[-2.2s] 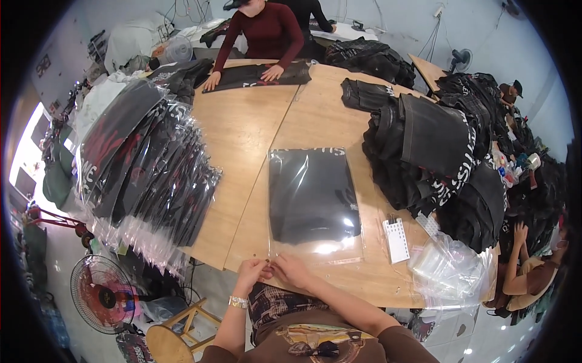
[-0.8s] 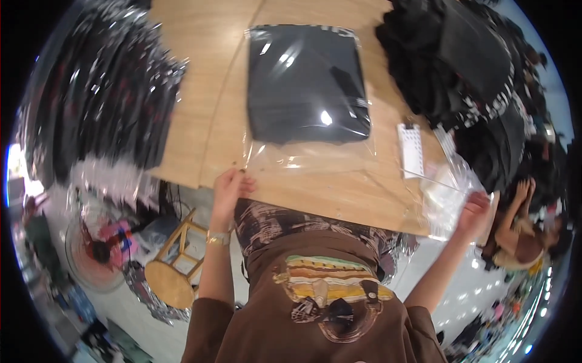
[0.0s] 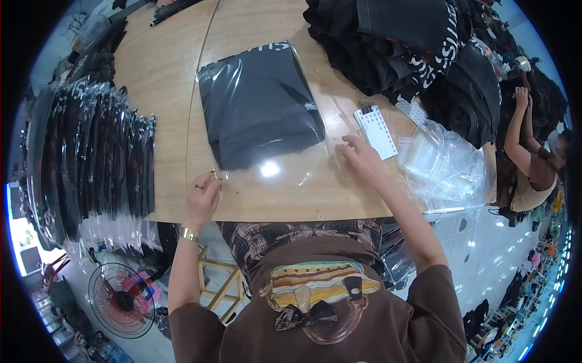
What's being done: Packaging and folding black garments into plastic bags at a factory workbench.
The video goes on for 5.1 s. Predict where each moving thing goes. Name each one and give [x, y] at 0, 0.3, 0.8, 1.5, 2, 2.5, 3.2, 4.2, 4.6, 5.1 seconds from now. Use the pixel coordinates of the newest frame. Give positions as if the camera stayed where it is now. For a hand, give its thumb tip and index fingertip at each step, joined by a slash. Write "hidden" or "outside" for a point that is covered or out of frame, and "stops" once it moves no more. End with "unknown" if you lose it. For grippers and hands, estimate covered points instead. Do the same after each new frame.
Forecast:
black garment in clear bag: [262, 111] [261, 112] [260, 109] [259, 108] [258, 100] [256, 106] [256, 106] [256, 106] [255, 106] [218, 93]
white sticker sheet: [376, 132] [376, 132] [376, 132] [376, 132] [376, 132] [371, 131] [374, 143] [380, 145] stops
left hand: [215, 188]/[216, 181] [218, 191]/[220, 187] [212, 178]/[213, 181] [210, 165]/[204, 166] [232, 146]/[222, 124] [320, 137]/[319, 134] [369, 149]/[370, 147] [287, 205]/[290, 203] [207, 139]/[205, 140] [257, 46]/[242, 51]
right hand: [348, 159]/[345, 152] [342, 161]/[336, 154] [338, 145]/[336, 144] [330, 131]/[336, 126] [290, 153]/[286, 130] [383, 163]/[381, 149] [382, 151]/[383, 144] [243, 131]/[242, 129] [346, 112]/[346, 110] [405, 150]/[406, 147]

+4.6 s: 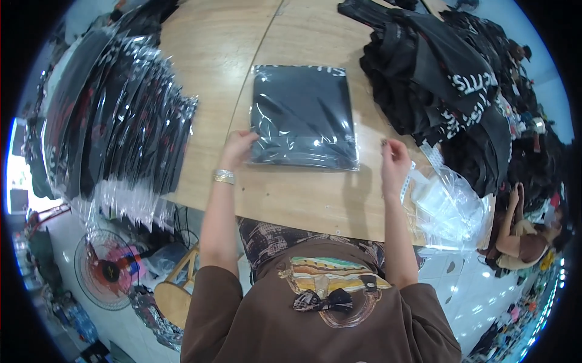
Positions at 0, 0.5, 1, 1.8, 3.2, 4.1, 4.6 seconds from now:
black garment in clear bag: [302, 116] [287, 96] [308, 126] [310, 128] hidden hidden hidden
left hand: [250, 132]/[246, 133] [343, 72]/[328, 70] [262, 113]/[256, 117] [280, 122]/[280, 122] [51, 261]/[48, 265] [419, 262]/[425, 261] [420, 62]/[416, 61]
right hand: [385, 146]/[385, 144] [423, 189]/[424, 188] [304, 153]/[305, 151] [315, 137]/[304, 123] [366, 195]/[362, 187] [447, 259]/[445, 260] [497, 213]/[498, 211]

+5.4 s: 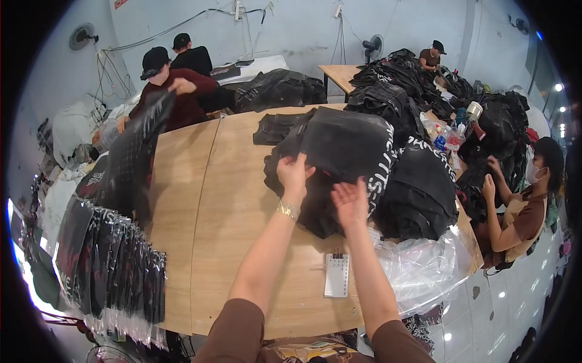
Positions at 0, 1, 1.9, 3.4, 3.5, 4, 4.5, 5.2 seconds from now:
folded black garment with white lettering: [344, 145] [331, 188] [254, 275] [250, 268] [254, 272] [258, 280] stops
empty clear plastic bag: hidden hidden hidden hidden hidden [413, 269] [410, 267] [470, 230]
left hand: [304, 153]/[294, 156] [290, 182]/[279, 178] [250, 317]/[248, 314] [239, 317]/[241, 300] [236, 306]/[235, 298] [260, 295]/[257, 273] [269, 288]/[260, 271] [280, 291]/[269, 272]
right hand: [362, 179]/[349, 182] [346, 239]/[349, 233] [289, 316]/[285, 309] [282, 305]/[276, 295] [289, 326]/[285, 319] [442, 295]/[447, 294] [439, 282]/[441, 284] [469, 190]/[469, 192]

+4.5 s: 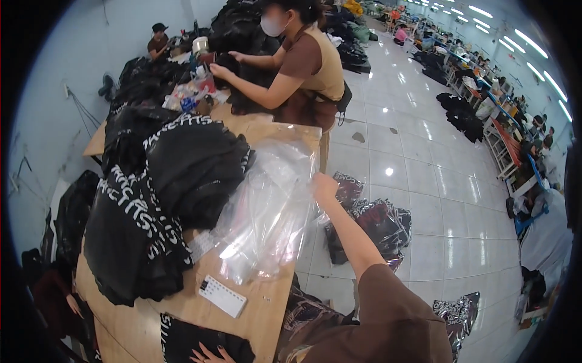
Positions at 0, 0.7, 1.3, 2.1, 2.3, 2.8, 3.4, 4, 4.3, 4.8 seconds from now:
empty clear plastic bag: [273, 204] [255, 136] outside outside outside [163, 337] [183, 354] [179, 355] [178, 354] [176, 350]
left hand: [218, 348]/[200, 346] [225, 340]/[204, 338] outside outside outside outside [224, 362]/[198, 361] [212, 355]/[194, 357] [200, 357]/[198, 358] [205, 360]/outside
right hand: [309, 182]/[315, 180] [210, 115]/[213, 116] outside [206, 336]/[203, 334] [127, 340]/[123, 338] [210, 329]/[199, 320] [205, 333]/[207, 329] [196, 337]/[205, 329] [201, 343]/[182, 325] [200, 323]/[187, 319]

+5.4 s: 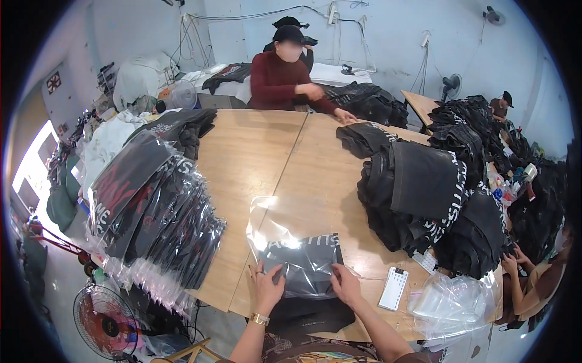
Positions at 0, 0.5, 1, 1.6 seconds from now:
empty clear plastic bag: [293, 250] [299, 243] [308, 253] [304, 245]
left hand: [283, 278]/[278, 266] [281, 260]/[278, 251] [294, 263]/[289, 251] [284, 263]/[278, 251]
right hand: [332, 279]/[334, 267] [334, 270]/[334, 257] [347, 263]/[343, 251] [343, 265]/[343, 255]

